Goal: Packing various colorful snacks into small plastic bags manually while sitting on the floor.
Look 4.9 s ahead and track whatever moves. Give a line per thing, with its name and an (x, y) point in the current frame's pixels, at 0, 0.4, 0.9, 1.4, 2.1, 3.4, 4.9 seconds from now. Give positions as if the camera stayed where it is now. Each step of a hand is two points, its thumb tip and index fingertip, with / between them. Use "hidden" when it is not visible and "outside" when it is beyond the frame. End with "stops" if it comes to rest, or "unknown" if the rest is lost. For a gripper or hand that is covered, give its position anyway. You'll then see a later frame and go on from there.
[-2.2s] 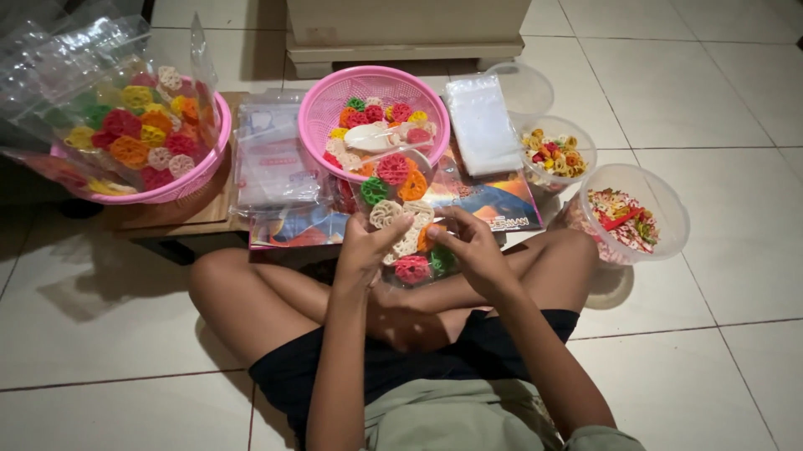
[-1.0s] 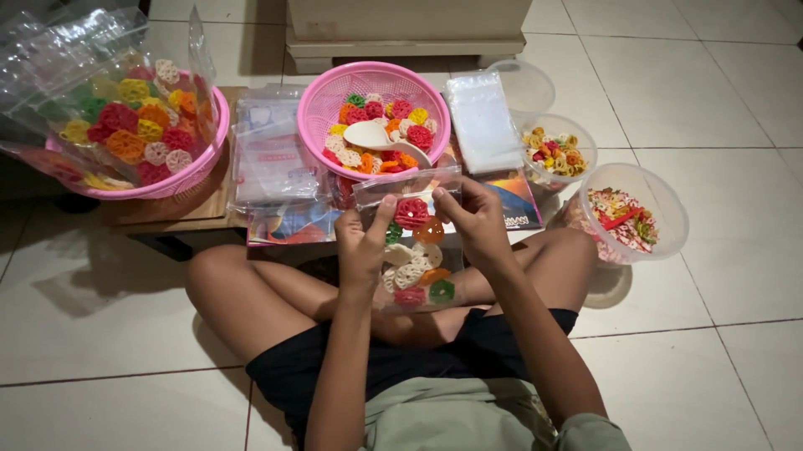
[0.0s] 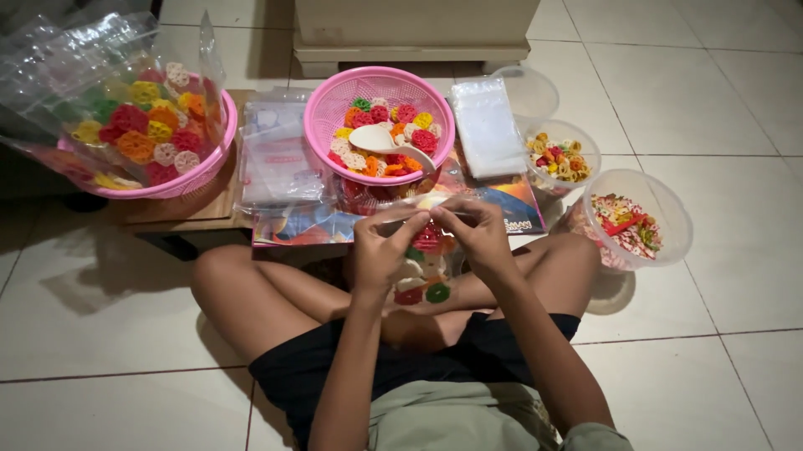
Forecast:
clear zip bag full of colorful crackers: (423, 253) (363, 238) (87, 116) (114, 116) (117, 124) (141, 137) (141, 137)
clear plastic zip bag: hidden hidden hidden hidden hidden (254, 157) (257, 181)
left hand: (432, 215)/(426, 211) (319, 192)/(310, 184) (162, 250)/(186, 238) (150, 253)/(169, 240) (166, 193)/(114, 182) (212, 225)/(209, 215) (229, 223)/(219, 219)
right hand: (428, 212)/(430, 216) (380, 260)/(384, 234) (113, 133)/(123, 109) (138, 129)/(149, 117) (166, 154)/(131, 97) (258, 187)/(238, 156) (301, 207)/(280, 184)

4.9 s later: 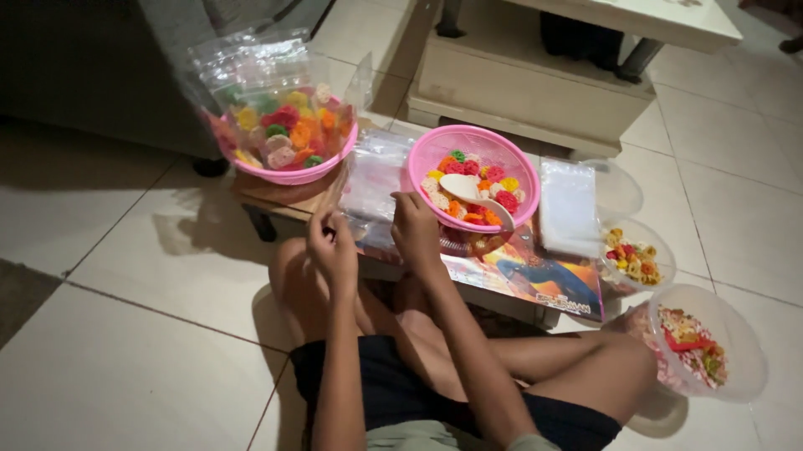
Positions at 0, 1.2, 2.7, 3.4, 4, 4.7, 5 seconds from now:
clear plastic zip bag: (374, 188) (493, 230) (574, 268) (551, 264) (525, 242) (513, 254) (505, 250)
left hand: (341, 214)/(334, 208) (487, 238)/(476, 241) (618, 313)/(594, 312) (616, 308)/(593, 316) (551, 266)/(534, 277) (458, 221)/(449, 240) (450, 222)/(449, 232)
right hand: (398, 221)/(389, 196) (586, 248)/(610, 229) (626, 317)/(590, 266) (607, 283)/(601, 246) (556, 258)/(549, 231) (552, 274)/(669, 207) (573, 251)/(562, 243)

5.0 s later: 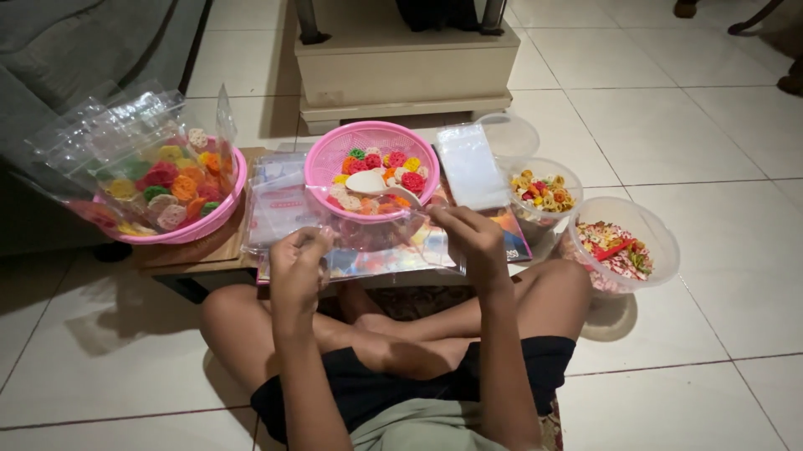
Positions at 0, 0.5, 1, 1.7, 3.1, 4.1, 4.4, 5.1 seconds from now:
clear plastic zip bag: (383, 238) (392, 246) (389, 230) (366, 233) (263, 232) (255, 226) (260, 225) (248, 236)
left hand: (327, 230)/(329, 240) (307, 241)/(318, 240) (320, 278)/(304, 182) (384, 259)/(344, 189) (266, 217)/(274, 214) (262, 221)/(270, 217) (278, 213)/(283, 209) (279, 227)/(280, 213)
right hand: (439, 218)/(424, 214) (437, 261)/(444, 222) (451, 234)/(458, 183) (400, 232)/(394, 206) (371, 185)/(391, 174) (387, 184)/(378, 180) (398, 183)/(391, 177) (416, 189)/(412, 182)

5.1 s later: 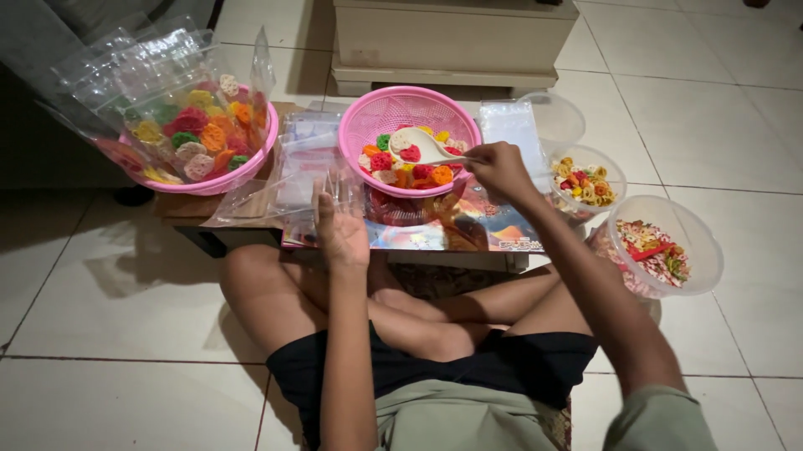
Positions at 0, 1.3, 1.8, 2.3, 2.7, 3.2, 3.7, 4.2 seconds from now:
clear plastic zip bag: (286, 200) (290, 202) (279, 204) (281, 204) (286, 202) (324, 196) (314, 215) (322, 213)
white plastic spoon: (424, 150) (425, 111) (390, 158) (403, 159) (418, 153) (405, 187) (426, 194) (445, 194)
left hand: (321, 194)/(319, 178) (288, 205)/(321, 173) (281, 203)/(304, 178) (290, 202)/(310, 179) (296, 202)/(315, 180) (347, 199)/(361, 171) (345, 218)/(357, 182) (352, 225)/(366, 186)
right hand: (465, 168)/(460, 161) (455, 107)/(464, 104) (419, 176)/(417, 171) (432, 167)/(436, 170) (467, 159)/(470, 164) (434, 188)/(441, 180) (466, 183)/(470, 185) (501, 176)/(508, 182)

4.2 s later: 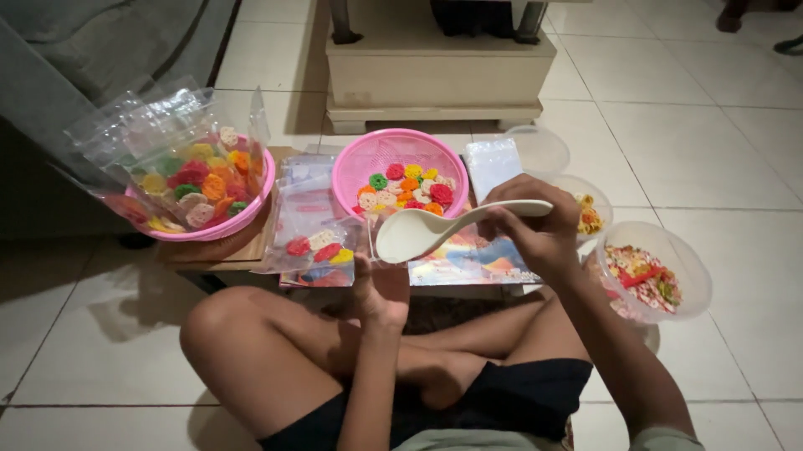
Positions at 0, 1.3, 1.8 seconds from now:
clear plastic zip bag: (321, 248) (289, 232) (291, 210)
white plastic spoon: (433, 228) (389, 187) (419, 178)
left hand: (350, 259)/(363, 220) (320, 235)/(328, 210) (311, 213)/(321, 191)
right hand: (485, 209)/(492, 214) (424, 192)/(423, 192) (474, 178)/(472, 182)

